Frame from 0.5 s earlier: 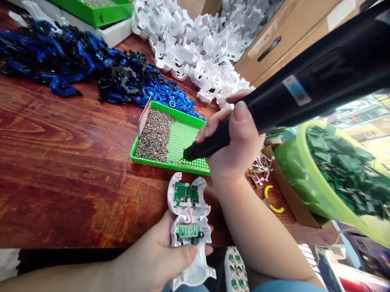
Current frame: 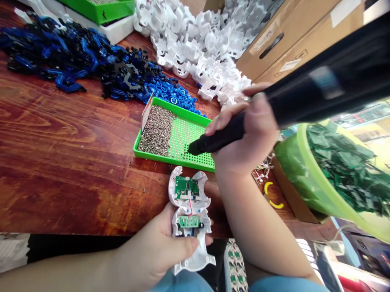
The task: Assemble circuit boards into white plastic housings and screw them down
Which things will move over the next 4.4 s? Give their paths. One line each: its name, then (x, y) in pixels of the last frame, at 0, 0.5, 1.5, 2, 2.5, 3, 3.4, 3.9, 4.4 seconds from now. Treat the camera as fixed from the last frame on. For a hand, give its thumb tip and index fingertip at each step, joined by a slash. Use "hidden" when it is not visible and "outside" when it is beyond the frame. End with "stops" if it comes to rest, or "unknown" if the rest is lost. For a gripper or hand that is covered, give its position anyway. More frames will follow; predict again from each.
black electric screwdriver: (292, 97) (303, 254) (298, 263) (351, 244) outside stops
white housing with two wired circuit boards: (190, 217) (190, 216) (192, 217) (191, 229) outside outside outside outside outside
left hand: (207, 237)/(204, 207) (207, 246)/(205, 200) (210, 244)/(210, 191) (203, 254)/(200, 219) outside/(223, 290) outside/(210, 255) outside/(217, 261) outside/(218, 268) unknown

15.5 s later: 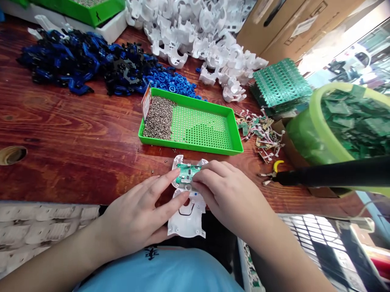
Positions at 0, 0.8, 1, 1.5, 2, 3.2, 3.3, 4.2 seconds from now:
white plastic housing shell: (188, 196) (190, 198) (191, 196) (193, 198) (199, 218) (59, 267) (64, 264) (168, 249)
square green circuit board: (189, 174) (188, 176) (189, 176) (190, 175) (200, 200) (67, 226) (75, 223) (171, 207)
left hand: (173, 218)/(186, 195) (195, 191)/(177, 153) (196, 190)/(176, 152) (195, 191)/(179, 153) (190, 217)/(197, 189) (56, 275)/(105, 191) (71, 256)/(105, 189) (161, 212)/(170, 187)
right hand: (196, 183)/(198, 186) (198, 181)/(196, 186) (201, 181)/(196, 186) (205, 183)/(197, 188) (210, 192)/(209, 174) (165, 79)/(171, 80) (165, 79)/(170, 79) (181, 261)/(171, 245)

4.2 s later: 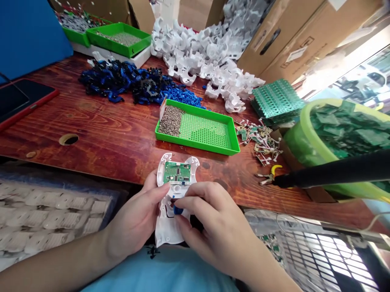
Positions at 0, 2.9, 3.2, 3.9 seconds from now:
white plastic housing shell: (174, 196) (203, 173) stops
square green circuit board: (177, 172) (202, 161) stops
small blue plastic ring: (178, 208) (201, 180) stops
narrow green circuit board with wire: hidden (264, 163) (364, 197) (203, 233)
left hand: (170, 179)/(177, 167) (200, 173)/(183, 144) (192, 197)/(207, 167) (182, 227)/(210, 225)
right hand: (182, 217)/(175, 204) (271, 165)/(269, 168) (355, 201)/(353, 199) (214, 251)/(213, 232)

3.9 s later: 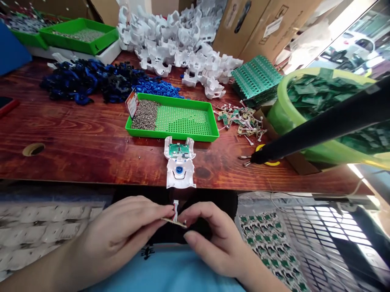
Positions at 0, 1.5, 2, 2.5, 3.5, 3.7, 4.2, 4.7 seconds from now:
narrow green circuit board with wire: (174, 221) hidden hidden (223, 174) (177, 195) (179, 196) (178, 203) (176, 209)
black plastic bracket: hidden hidden (86, 101) (85, 106) (172, 202) (172, 202) (171, 206) (171, 213)
left hand: (155, 219)/(179, 212) (115, 149)/(123, 133) (93, 106)/(89, 99) (73, 102)/(76, 101) (171, 201)/(173, 186) (169, 202)/(172, 187) (168, 208)/(178, 194) (169, 210)/(179, 194)

